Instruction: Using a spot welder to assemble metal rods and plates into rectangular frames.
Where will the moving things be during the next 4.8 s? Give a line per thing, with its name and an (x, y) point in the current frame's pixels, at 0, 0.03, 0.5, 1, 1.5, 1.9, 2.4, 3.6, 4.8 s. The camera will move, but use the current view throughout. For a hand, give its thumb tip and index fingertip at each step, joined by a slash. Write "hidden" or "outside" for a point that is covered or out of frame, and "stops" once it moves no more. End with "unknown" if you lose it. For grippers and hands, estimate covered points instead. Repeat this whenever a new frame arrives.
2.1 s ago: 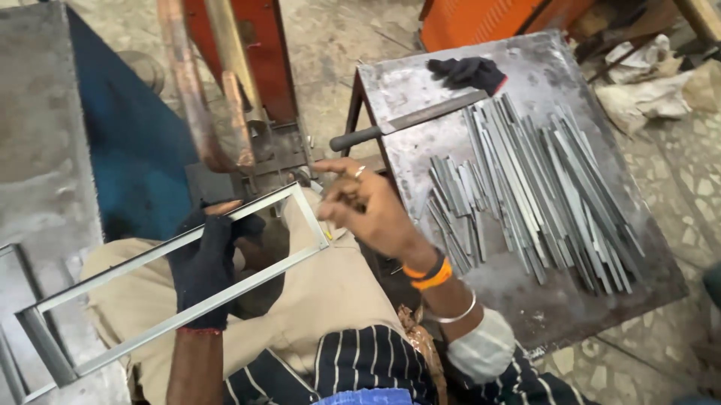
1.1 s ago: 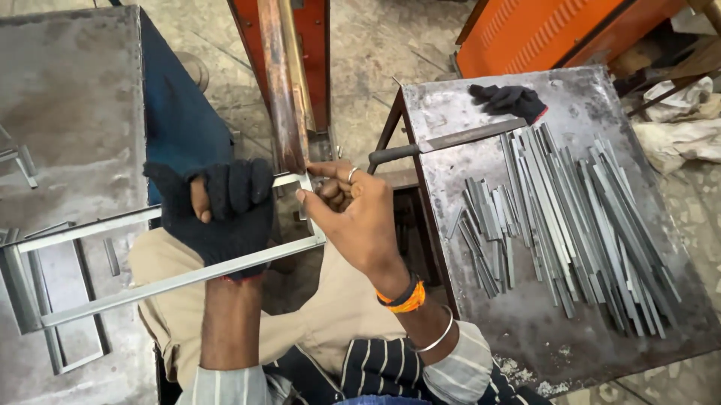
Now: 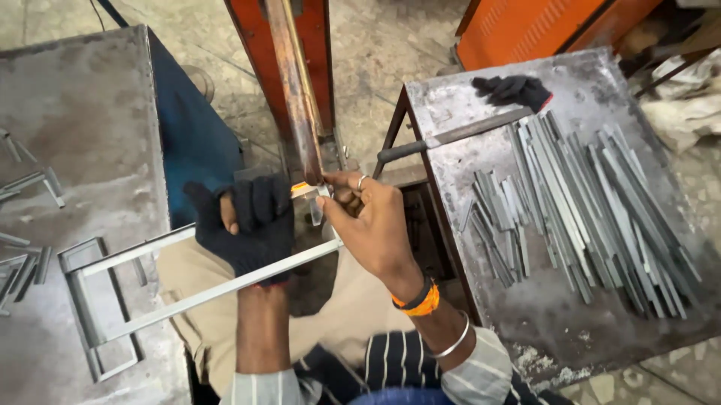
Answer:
rectangular metal frame: (203, 264) (204, 268) (112, 288) (79, 268) (113, 267) (38, 278) (67, 350) hidden (45, 324)
long metal strip: hidden hidden hidden hidden hidden hidden hidden (538, 192) (357, 212)
left hand: (184, 185)/(229, 232) (185, 185)/(229, 232) (173, 186)/(223, 229) (182, 191)/(228, 234) (178, 170)/(222, 206) (137, 204)/(151, 228) (79, 345)/(69, 367) (405, 206)/(394, 192) (391, 187)/(385, 174)
right hand: (321, 201)/(321, 177) (320, 203)/(320, 176) (313, 199)/(340, 180) (312, 180)/(341, 179) (325, 194)/(355, 200) (314, 213)/(335, 215) (278, 388)/(281, 381) (523, 177)/(529, 178) (474, 167)/(482, 168)

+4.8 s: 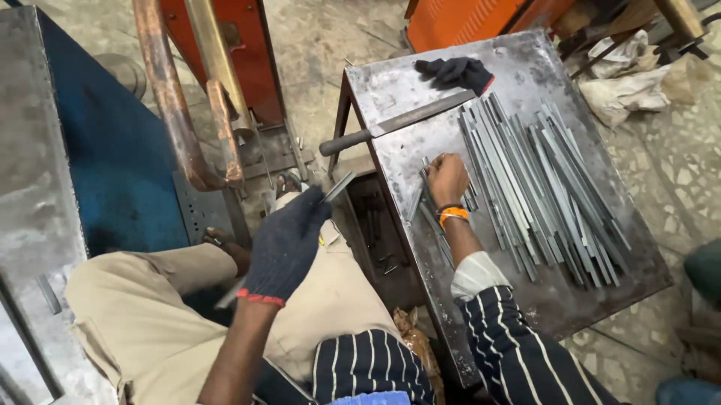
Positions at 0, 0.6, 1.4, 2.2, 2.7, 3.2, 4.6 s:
long metal strip: (287, 239) (208, 270) (21, 313) (44, 301) (124, 266) (351, 223) (329, 193)
short metal strip: (435, 180) (423, 169) (225, 231) (232, 234) (281, 219) (455, 208) (444, 219)
left hand: (324, 207)/(318, 192) (269, 236)/(267, 214) (136, 255)/(144, 240) (154, 240)/(162, 224) (136, 270)/(143, 242) (295, 248)/(294, 238) (205, 239)/(184, 207)
right hand: (427, 165)/(435, 166) (415, 161)/(424, 147) (223, 248)/(214, 198) (226, 242)/(220, 197) (283, 230)/(293, 168) (338, 233)/(324, 206) (264, 205)/(269, 186)

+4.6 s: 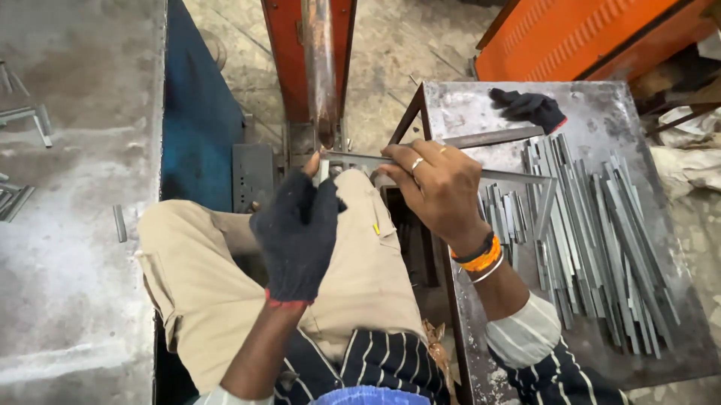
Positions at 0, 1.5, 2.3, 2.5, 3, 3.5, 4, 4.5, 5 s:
long metal strip: (439, 169) (455, 170) (389, 207) (387, 213) (367, 219) (218, 222) (265, 287) (290, 294) (286, 287)
short metal strip: (545, 209) (543, 209) (479, 167) (481, 181) (460, 184) (308, 303) (344, 401) outside outside
short metal strip: (322, 180) (361, 197) (295, 197) (298, 196) (277, 209) (165, 106) (261, 159) (295, 159) (292, 154)
long metal strip: hidden hidden hidden (544, 216) (557, 199) (516, 178) (366, 271) (358, 274) (360, 272)
left hand: (325, 185)/(316, 154) (335, 199)/(347, 204) (375, 201)/(377, 200) (380, 204)/(381, 206) (365, 213)/(360, 209) (210, 179)/(187, 154) (258, 240)/(232, 198) (285, 242)/(261, 199) (283, 234)/(264, 192)
right hand: (380, 168)/(389, 153) (419, 175)/(426, 163) (507, 195)/(510, 194) (529, 197)/(534, 197) (547, 184)/(553, 184) (507, 158)/(517, 137) (355, 270)/(365, 215) (345, 271)/(354, 218) (344, 266)/(354, 214)

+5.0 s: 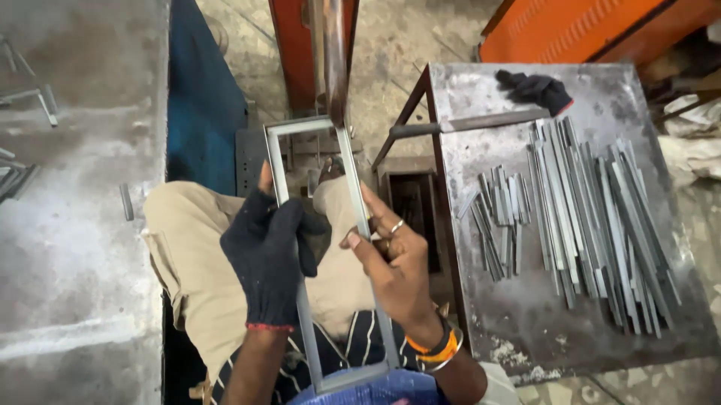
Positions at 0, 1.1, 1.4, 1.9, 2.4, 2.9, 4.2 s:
long metal strip: (294, 259) (448, 206) (445, 199) (443, 199) (434, 221) (293, 274) (218, 235)
short metal strip: (355, 377) (552, 180) (547, 168) (548, 166) (540, 190) (172, 261) (66, 229)
short metal strip: (301, 126) (328, 169) (326, 166) (328, 169) (328, 188) (412, 221) (346, 170)
long metal strip: (367, 245) (446, 142) (443, 136) (445, 136) (436, 158) (292, 209) (196, 169)
left hand: (292, 206)/(272, 164) (340, 159)/(325, 132) (335, 154)/(322, 125) (336, 158)/(324, 137) (309, 173)/(308, 153) (348, 190)/(361, 179) (197, 124)/(237, 181)
right hand: (351, 239)/(362, 188) (371, 146)/(354, 125) (371, 143)/(349, 123) (378, 146)/(352, 126) (369, 163)/(349, 143) (311, 203)/(308, 176) (336, 159)/(343, 140)

